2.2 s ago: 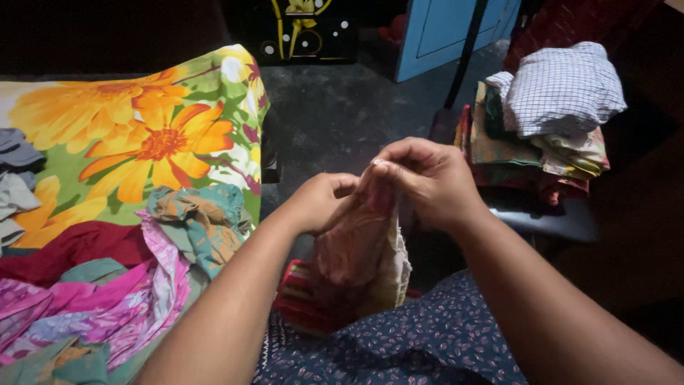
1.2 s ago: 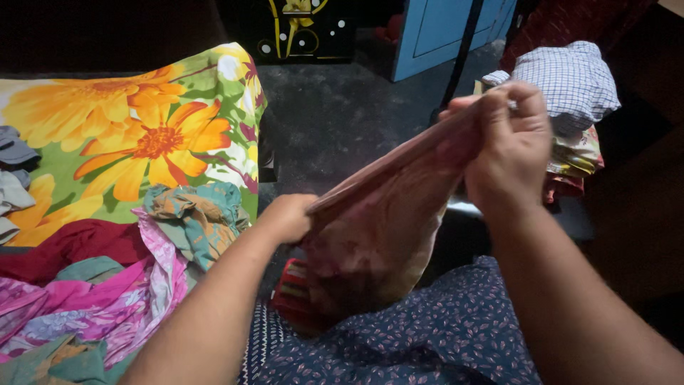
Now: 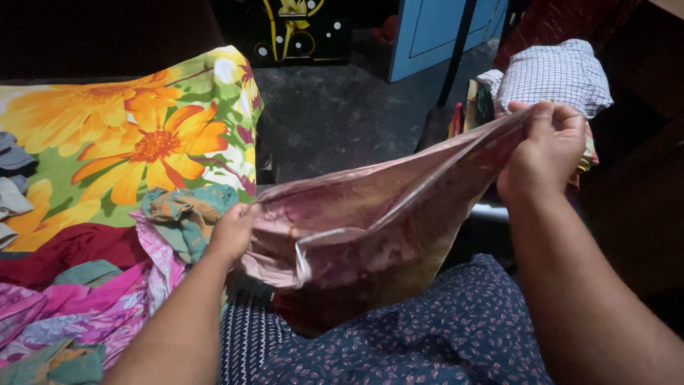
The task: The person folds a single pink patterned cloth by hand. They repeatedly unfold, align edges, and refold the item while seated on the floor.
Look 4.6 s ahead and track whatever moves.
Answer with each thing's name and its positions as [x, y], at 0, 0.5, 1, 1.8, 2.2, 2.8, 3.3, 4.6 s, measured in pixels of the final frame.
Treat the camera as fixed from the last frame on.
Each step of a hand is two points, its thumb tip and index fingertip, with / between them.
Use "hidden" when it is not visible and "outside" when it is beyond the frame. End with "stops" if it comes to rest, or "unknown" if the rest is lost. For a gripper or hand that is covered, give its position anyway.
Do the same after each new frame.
pink patterned cloth: [379, 230] [388, 234] [356, 226] [364, 169] [348, 141] [348, 130] [358, 168] [343, 204]
left hand: [256, 213]/[256, 212] [219, 255]/[223, 252] [246, 141]/[258, 131] [227, 78]/[242, 47] [181, 27]/outside [168, 17]/outside [156, 73]/[166, 70] [56, 196]/[55, 181]
right hand: [550, 99]/[548, 102] [579, 100]/[575, 103] [504, 126]/[503, 132] [542, 93]/[547, 100] [559, 87]/[562, 94] [574, 83]/[572, 89] [580, 86]/[578, 96] [597, 117]/[592, 128]

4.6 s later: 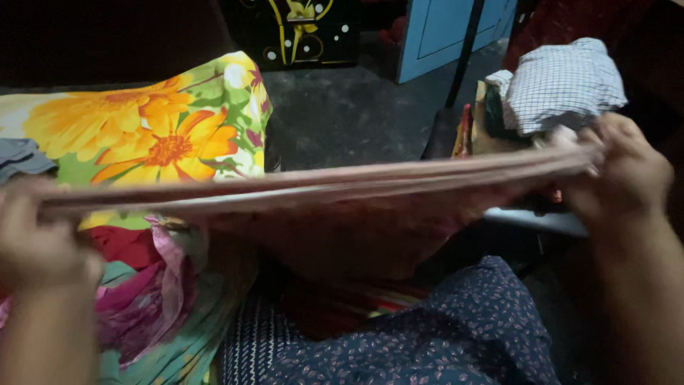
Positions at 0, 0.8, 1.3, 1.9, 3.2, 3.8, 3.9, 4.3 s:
pink patterned cloth: [347, 214] [354, 315] [338, 168] [348, 211] [361, 204] [338, 231] [335, 222] [333, 210]
left hand: [67, 210]/[66, 195] [163, 380]/[192, 356] [170, 115]/[158, 109] [183, 168]/[199, 145] [151, 188]/[154, 161] [121, 156]/[124, 155] [117, 151]/[125, 150] [94, 135]/[106, 134]
right hand: [610, 120]/[604, 132] [533, 327]/[498, 290] [496, 67]/[492, 56] [477, 148]/[471, 133] [533, 81]/[526, 82] [470, 139]/[470, 140] [471, 141]/[462, 142] [491, 129]/[468, 132]

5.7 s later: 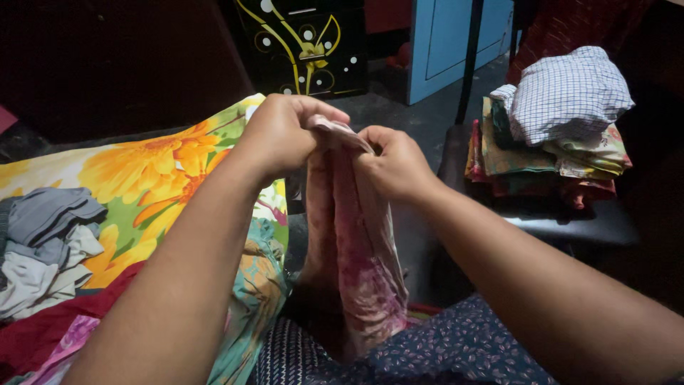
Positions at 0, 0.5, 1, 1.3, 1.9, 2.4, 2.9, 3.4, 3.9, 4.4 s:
pink patterned cloth: [353, 235] [329, 208] [308, 221] [321, 216] [371, 241] [368, 237] [368, 247] [380, 222] [363, 229] [354, 209]
left hand: [328, 136]/[341, 125] [242, 47]/[247, 38] [45, 96]/[50, 87] [89, 118]/[106, 120] [348, 151]/[360, 141] [348, 151]/[370, 134] [250, 189]/[249, 167] [198, 193]/[205, 185] [107, 188]/[121, 185] [201, 121]/[209, 127]
right hand: [363, 157]/[357, 152] [387, 224]/[380, 214] [444, 193]/[437, 184] [465, 147]/[452, 135] [417, 156]/[407, 140] [403, 159]/[391, 138] [497, 117]/[500, 122] [523, 90]/[523, 99] [539, 102]/[525, 109] [465, 105]/[466, 117]

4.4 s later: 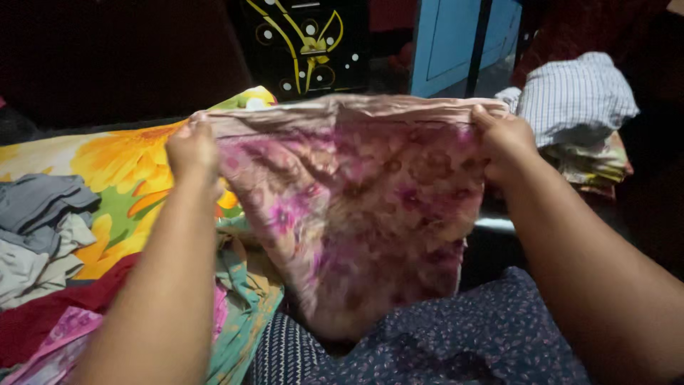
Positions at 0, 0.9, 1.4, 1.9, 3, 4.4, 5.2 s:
pink patterned cloth: [358, 209] [364, 262] [361, 221] [363, 222] [356, 228] [349, 225] [346, 186]
left hand: [204, 114]/[212, 120] [374, 167]/[370, 134] [326, 129]/[338, 111] [319, 130]/[327, 118] [293, 146]/[294, 139] [274, 131]/[271, 131] [249, 83]/[262, 77]
right hand: [474, 105]/[475, 117] [386, 153]/[367, 138] [437, 173]/[442, 155] [452, 164]/[446, 165] [460, 153]/[457, 145] [435, 147]/[426, 130] [444, 114]/[453, 112]

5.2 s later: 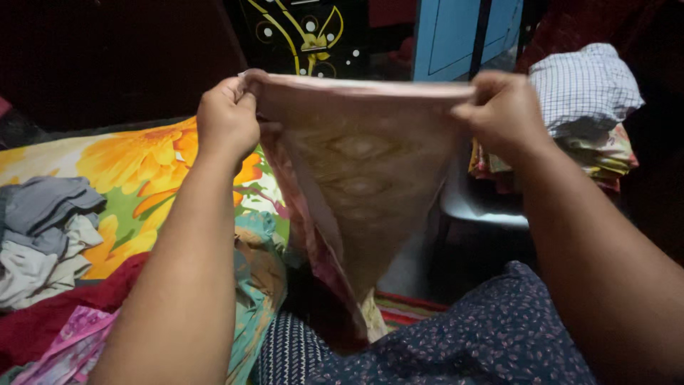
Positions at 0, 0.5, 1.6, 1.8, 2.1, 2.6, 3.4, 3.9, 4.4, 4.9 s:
pink patterned cloth: [353, 187] [371, 192] [368, 179] [372, 169] [367, 177] [393, 185] [359, 186] [360, 197] [363, 207] [367, 220]
left hand: [256, 86]/[270, 80] [255, 103]/[273, 82] [235, 94]/[243, 72] [231, 65]/[236, 48] [223, 50]/[239, 46] [239, 86]/[251, 71] [220, 72]/[205, 75] [217, 131]/[212, 143] [269, 177]/[250, 135] [274, 197]/[277, 183]
right hand: [451, 114]/[460, 112] [455, 82]/[461, 66] [479, 67]/[482, 64] [495, 45]/[508, 41] [513, 29]/[508, 34] [546, 13]/[531, 30] [481, 43]/[478, 29] [480, 55]/[492, 63] [449, 127]/[445, 80] [455, 135]/[454, 128]

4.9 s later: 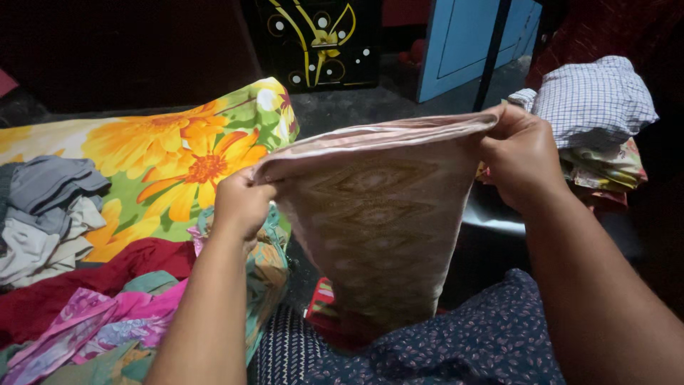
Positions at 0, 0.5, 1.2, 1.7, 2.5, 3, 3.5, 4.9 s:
pink patterned cloth: [374, 214] [382, 210] [374, 231] [369, 223] [385, 219] [370, 226] [363, 238] [368, 253]
left hand: [281, 186]/[285, 172] [284, 143]/[271, 131] [278, 138]/[268, 114] [292, 186]/[253, 151] [303, 197]/[309, 189] [288, 168]/[301, 165] [304, 216]/[288, 177] [307, 192]/[320, 192]
right hand: [468, 132]/[468, 126] [475, 114]/[487, 106] [457, 191]/[455, 134] [450, 149]/[436, 137] [467, 112]/[455, 100] [456, 157]/[482, 99] [434, 183]/[431, 159] [454, 186]/[458, 146]

